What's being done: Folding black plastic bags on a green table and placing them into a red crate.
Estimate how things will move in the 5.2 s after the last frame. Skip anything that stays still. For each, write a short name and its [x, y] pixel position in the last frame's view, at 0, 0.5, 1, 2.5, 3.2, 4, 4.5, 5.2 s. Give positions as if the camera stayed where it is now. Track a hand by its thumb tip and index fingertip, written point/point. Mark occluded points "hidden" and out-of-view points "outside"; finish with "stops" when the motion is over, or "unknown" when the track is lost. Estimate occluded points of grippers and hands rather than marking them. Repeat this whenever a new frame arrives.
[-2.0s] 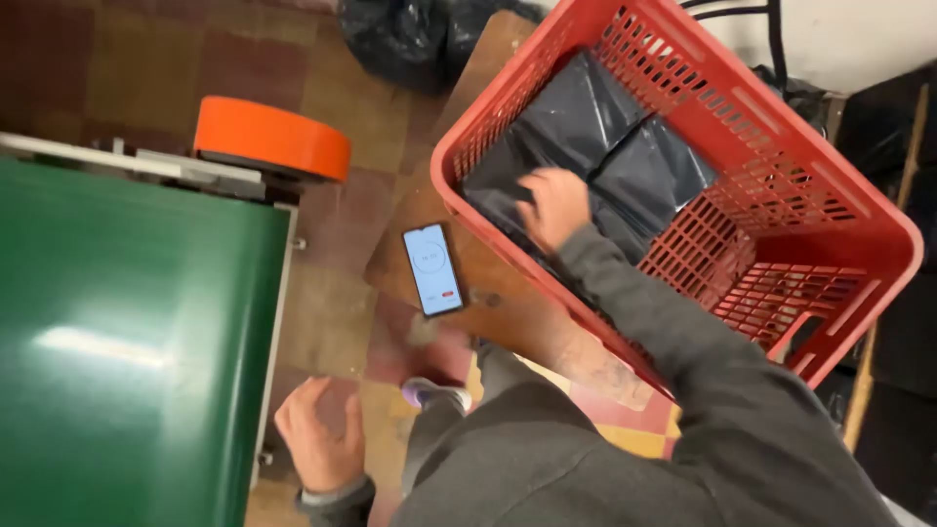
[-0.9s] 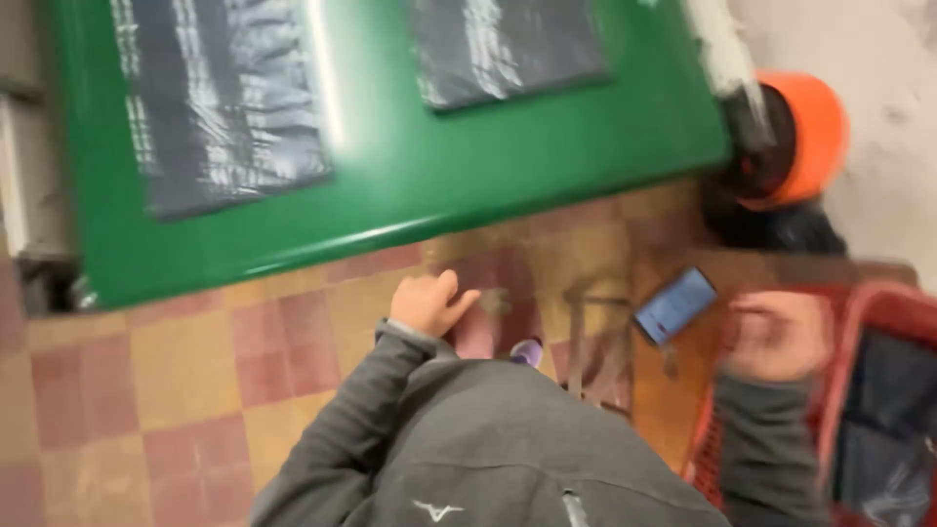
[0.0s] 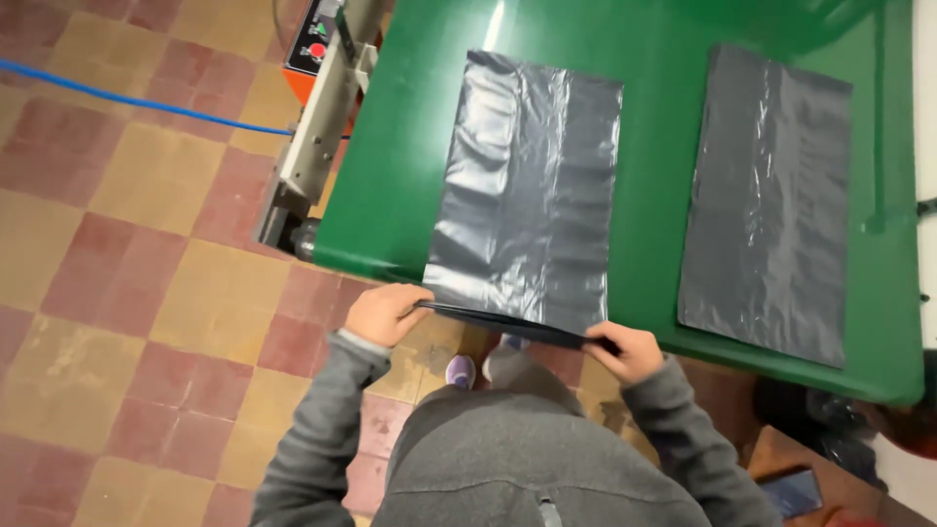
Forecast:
black plastic bag: [527, 198] [499, 172] [489, 170] [526, 237] [442, 250] stops
black plastic bag: [767, 205] [767, 205] [767, 205] [767, 205] [767, 205] [760, 256] [732, 263] [625, 216]
left hand: [423, 310]/[431, 293] [428, 93]/[422, 98] [421, 91]/[408, 81] [483, 287]/[473, 281] [539, 242]/[496, 213] [666, 413]/[691, 395] [661, 418]/[676, 412] [552, 145]/[543, 155]
right hand: [587, 347]/[589, 335] [585, 125]/[592, 115] [556, 120]/[569, 95] [492, 305]/[484, 281] [619, 385]/[656, 356] [668, 427]/[700, 400] [770, 479]/[802, 455] [721, 147]/[733, 132]

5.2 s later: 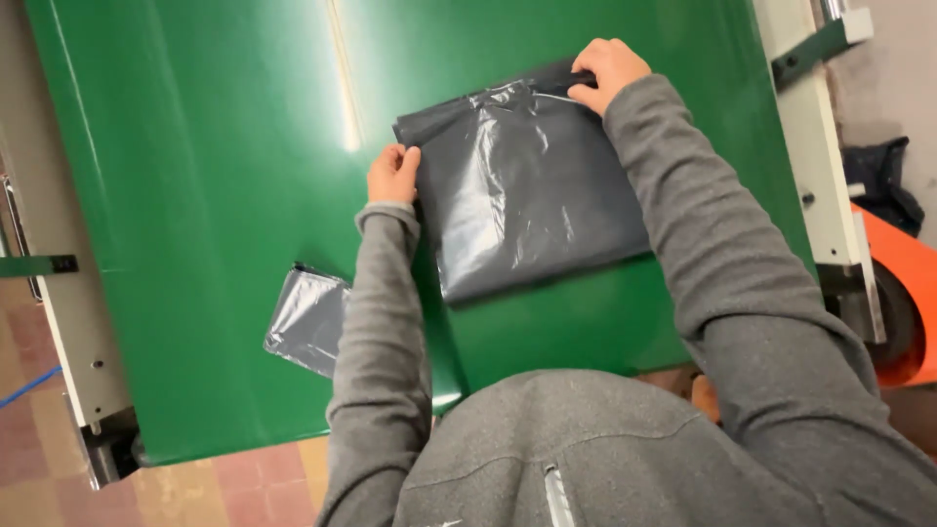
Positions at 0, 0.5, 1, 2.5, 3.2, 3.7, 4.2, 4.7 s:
black plastic bag: [310, 319] [310, 319] [310, 319] [310, 319] [344, 335] [532, 511] outside hidden
black plastic bag: [527, 183] [517, 170] [547, 196] [584, 254] [388, 289] [496, 438] outside outside
left hand: [412, 148]/[411, 159] [485, 171]/[459, 145] [412, 187]/[463, 171] [535, 285]/[516, 276] [356, 274]/[330, 265] [502, 456]/[512, 446] outside outside
right hand: [570, 93]/[577, 73] [548, 98]/[545, 60] [644, 219]/[633, 212] [582, 278]/[598, 256] [387, 306]/[412, 280] [520, 454]/[547, 437] outside outside

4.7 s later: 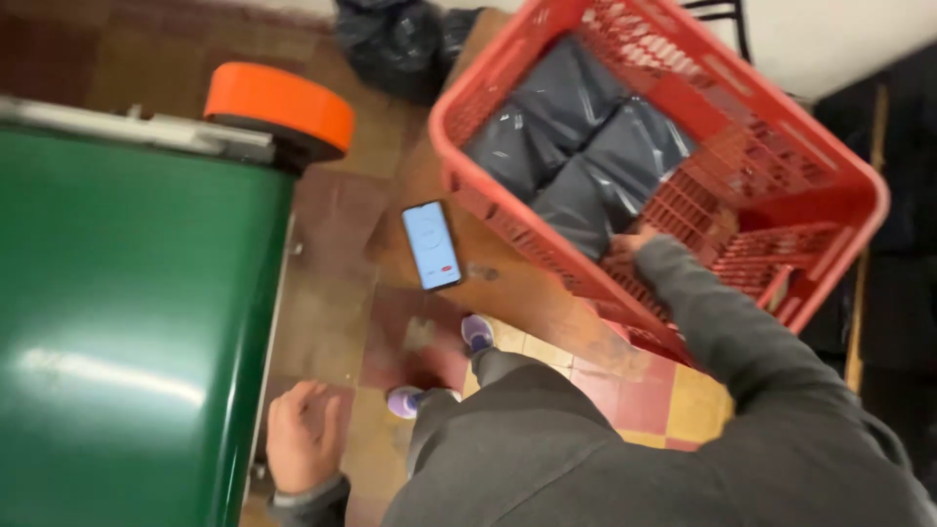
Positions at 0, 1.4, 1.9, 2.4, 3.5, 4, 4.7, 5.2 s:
black plastic bag: hidden outside outside [69, 526] outside outside outside outside
black plastic bag: hidden [195, 224] [195, 224] [195, 224] [195, 224] [195, 224] [244, 301] [223, 314]
left hand: [337, 399]/[314, 384] outside outside outside outside outside outside [270, 518]/[258, 518]
right hand: [611, 236]/[620, 241] [252, 525]/outside outside outside outside outside [278, 507]/[233, 491] [329, 386]/[304, 385]

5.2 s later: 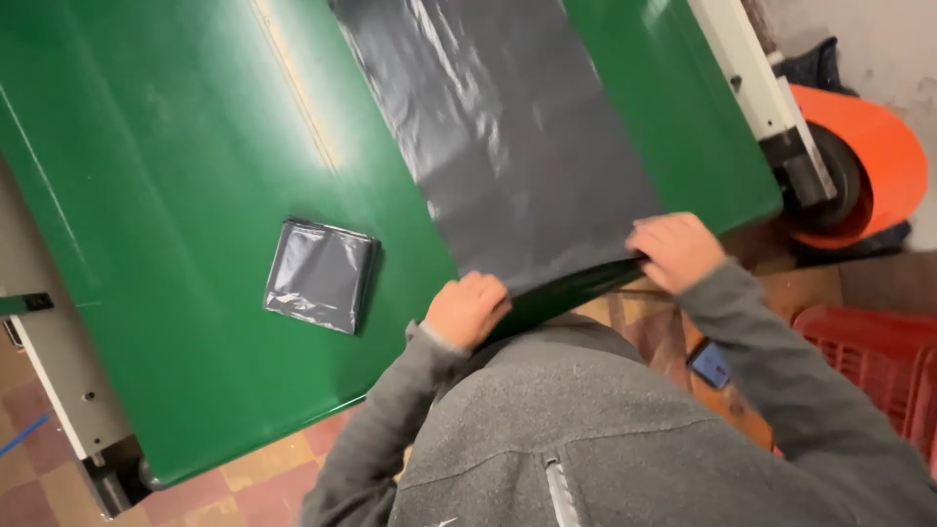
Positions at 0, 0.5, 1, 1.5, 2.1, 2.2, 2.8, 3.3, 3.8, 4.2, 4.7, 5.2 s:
black plastic bag: [321, 275] [321, 275] [321, 275] [321, 275] [321, 275] [321, 275] [321, 275] [321, 275] [327, 277] [332, 278] [591, 380] [904, 371]
black plastic bag: [505, 139] [519, 179] [522, 184] [524, 188] [536, 181] [538, 195] [557, 197] [625, 177] [431, 226] [358, 254] [475, 299] [830, 331]
left hand: [507, 308]/[500, 299] [411, 125]/[409, 131] [428, 127]/[402, 122] [395, 192]/[439, 170] [508, 265]/[508, 261] [529, 282]/[528, 278] [510, 186]/[486, 183] [536, 221]/[522, 202] [330, 246]/[304, 232] [317, 248]/[293, 235] [573, 366]/[596, 346] [621, 407]/[638, 374]
right hand: [642, 264]/[632, 245] [557, 58]/[559, 40] [536, 66]/[535, 38] [614, 174]/[604, 163] [583, 240]/[567, 211] [554, 278]/[536, 246] [585, 219]/[575, 217] [592, 221]/[588, 204] [388, 261]/[390, 224] [361, 275]/[381, 220] [581, 376]/[614, 334] outside

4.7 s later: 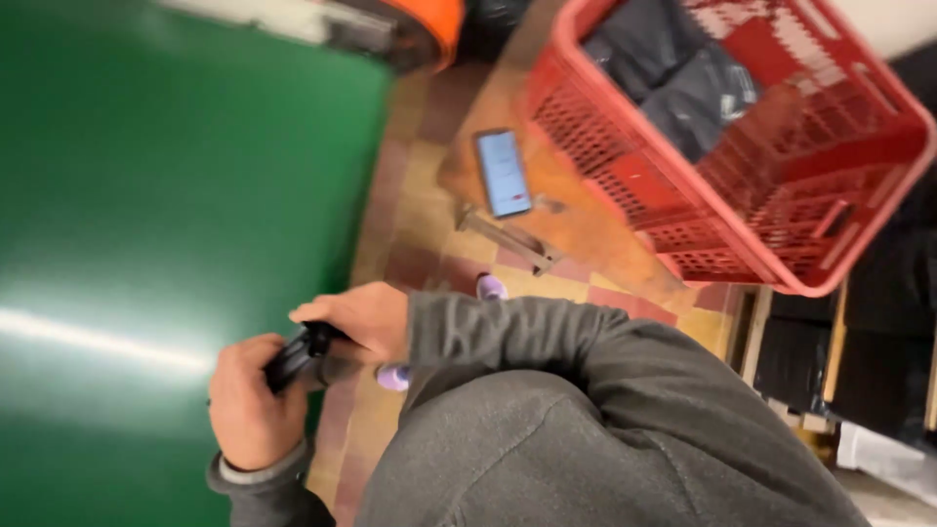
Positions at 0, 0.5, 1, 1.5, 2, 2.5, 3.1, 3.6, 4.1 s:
black plastic bag: [305, 366] [581, 61] hidden hidden hidden hidden hidden hidden hidden
black plastic bag: [305, 356] [581, 56] [574, 55] hidden hidden hidden hidden hidden hidden
left hand: [296, 367]/[275, 343] [396, 332]/[364, 306] [392, 341]/[363, 327] [374, 389]/[340, 384] outside outside outside outside outside
right hand: [327, 358]/[294, 313] [609, 51]/[624, 34] [610, 44]/[634, 47] [386, 262]/[368, 251] [361, 512]/[304, 519] [367, 521]/outside outside/[170, 515] [89, 512]/[56, 516] outside

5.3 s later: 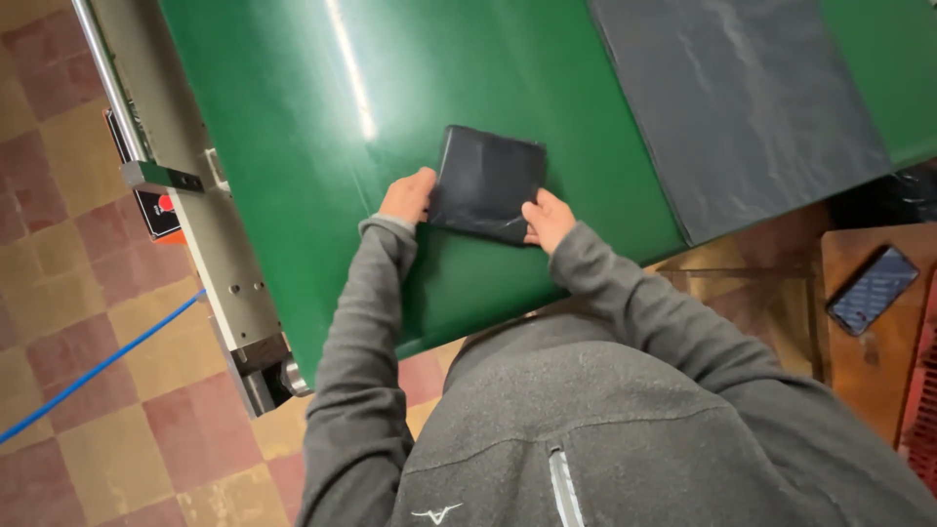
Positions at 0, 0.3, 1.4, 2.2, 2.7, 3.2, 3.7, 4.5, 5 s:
black plastic bag: [488, 183] [489, 176] [470, 197] [470, 197] [470, 197] [470, 197] [470, 197] [470, 197] [453, 199]
black plastic bag: [739, 102] [739, 102] [680, 60] [644, 60] [657, 87] [670, 100] [671, 126] [527, 159] [467, 183]
left hand: [424, 167]/[436, 195] [454, 169]/[432, 179] [611, 99]/[603, 101] [654, 52]/[627, 25] [524, 114]/[562, 91] [644, 191]/[639, 188] [631, 102]/[626, 135] [496, 173]/[476, 166] [434, 184]/[401, 169]
right hand: [522, 205]/[526, 198] [529, 202]/[527, 196] [799, 8]/outside outside [751, 70]/[741, 62] [701, 171]/[682, 139] [718, 146]/[703, 135] [564, 176]/[562, 143] [483, 195]/[492, 159]

